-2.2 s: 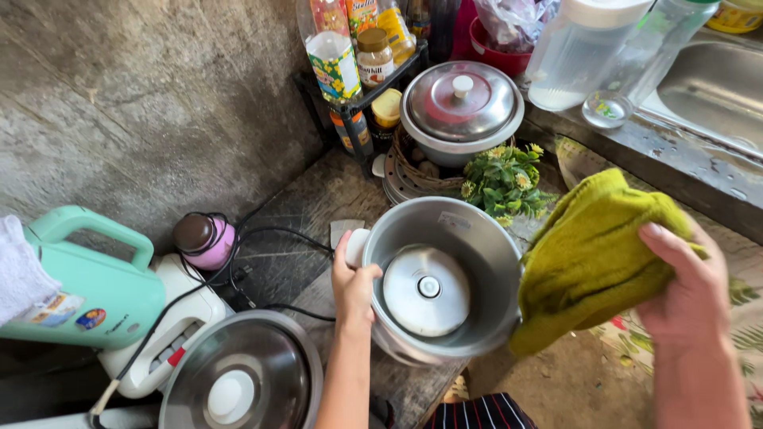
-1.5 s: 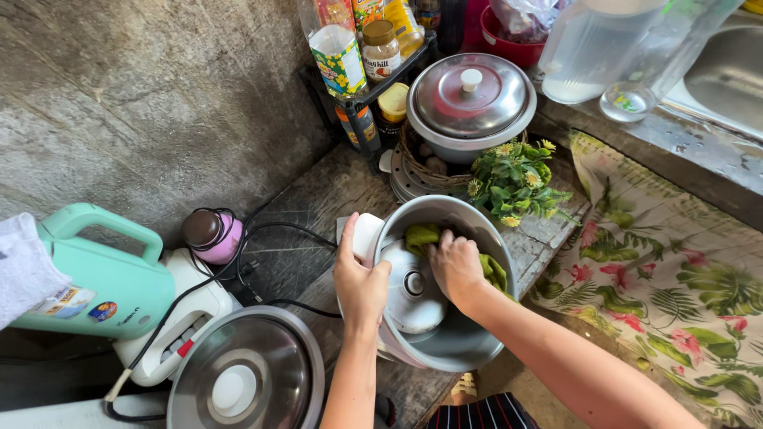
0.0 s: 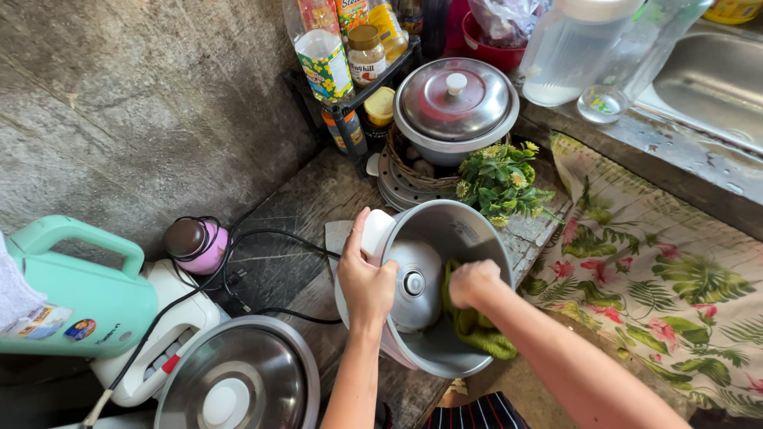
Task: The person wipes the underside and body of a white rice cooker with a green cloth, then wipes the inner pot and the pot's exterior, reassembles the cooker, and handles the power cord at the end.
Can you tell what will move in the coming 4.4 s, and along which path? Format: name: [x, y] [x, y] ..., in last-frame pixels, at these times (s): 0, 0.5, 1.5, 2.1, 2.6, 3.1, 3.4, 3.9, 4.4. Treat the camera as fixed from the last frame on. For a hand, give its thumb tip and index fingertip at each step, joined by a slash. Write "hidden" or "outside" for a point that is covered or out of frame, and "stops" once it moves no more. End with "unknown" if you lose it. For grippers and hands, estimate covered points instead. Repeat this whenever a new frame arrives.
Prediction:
white floral rice cooker: [432, 288] [419, 282] [378, 256] [385, 255] [391, 262] [394, 254] [392, 255] [392, 252] [394, 245]
green cloth: [475, 317] [460, 361] [458, 247] [402, 338] [474, 271] [377, 352] [426, 302] [453, 286] [487, 261]
left hand: [388, 260]/[367, 205] [361, 277]/[338, 225] [337, 279]/[292, 275] [333, 275]/[299, 286] [330, 264]/[305, 277] [339, 246]/[341, 272] [338, 238]/[342, 262] [331, 234]/[335, 253] [333, 241]/[339, 259]
right hand: [466, 296]/[464, 287] [475, 353]/[454, 332] [448, 258]/[447, 253] [394, 337]/[386, 331] [466, 264]/[465, 253] [379, 346]/[377, 329] [407, 313]/[414, 294] [435, 310]/[439, 295] [485, 255]/[492, 233]

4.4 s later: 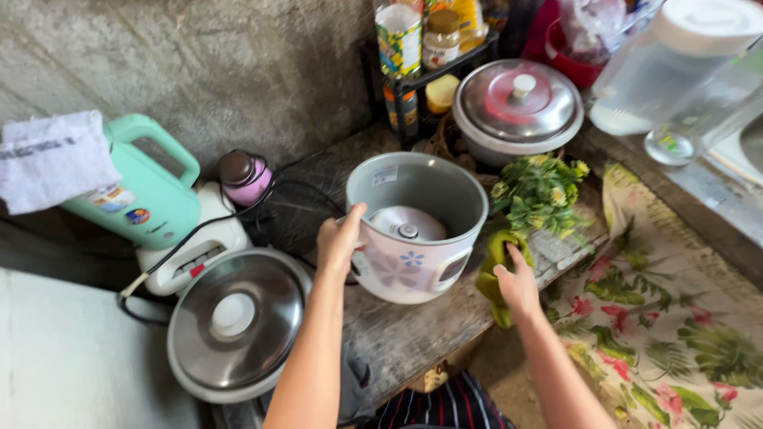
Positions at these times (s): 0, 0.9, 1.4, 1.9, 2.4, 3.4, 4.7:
black power cord with taped end: [185, 238] [185, 238] [185, 238] [181, 232] [147, 217] [302, 371] [326, 405]
yellow and grey cloth: [355, 384] [355, 384] [355, 384] [355, 384] [355, 384] [355, 384] [529, 421]
left hand: [360, 205]/[361, 224] [343, 225]/[356, 257] [265, 211]/[269, 210] [213, 203]/[224, 198] [138, 202]/[155, 209] [274, 315]/[267, 346] [456, 415]/[461, 414]
right hand: [500, 265]/[514, 247] [367, 278]/[385, 241] [362, 261]/[376, 237] [359, 252]/[376, 232] [365, 287]/[374, 264] [386, 301]/[387, 288] [536, 405]/[515, 385]

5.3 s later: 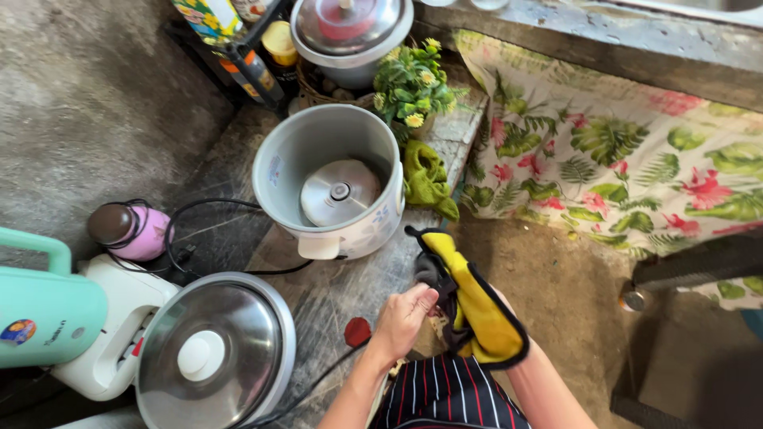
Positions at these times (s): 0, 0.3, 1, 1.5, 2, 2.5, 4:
white floral rice cooker: [330, 182] [330, 182] [331, 187] [330, 170] [325, 166] stops
black power cord with taped end: [328, 372] [308, 401] [338, 324] [338, 324] [338, 324] [338, 324] [360, 314]
yellow and grey cloth: [467, 298] [453, 302] [454, 295] [412, 249] [390, 208] [385, 210] [335, 324]
left hand: [435, 290]/[429, 305] [401, 304]/[398, 312] [333, 243]/[327, 208] [341, 150]/[323, 108] [337, 142]/[316, 103] [334, 140]/[314, 102] [331, 144]/[308, 104]
right hand: [463, 275]/[444, 278] [436, 279]/[420, 271] [439, 257]/[413, 258] [400, 221]/[410, 203] [364, 194]/[365, 184] [349, 197]/[348, 191] [382, 246]/[401, 239]

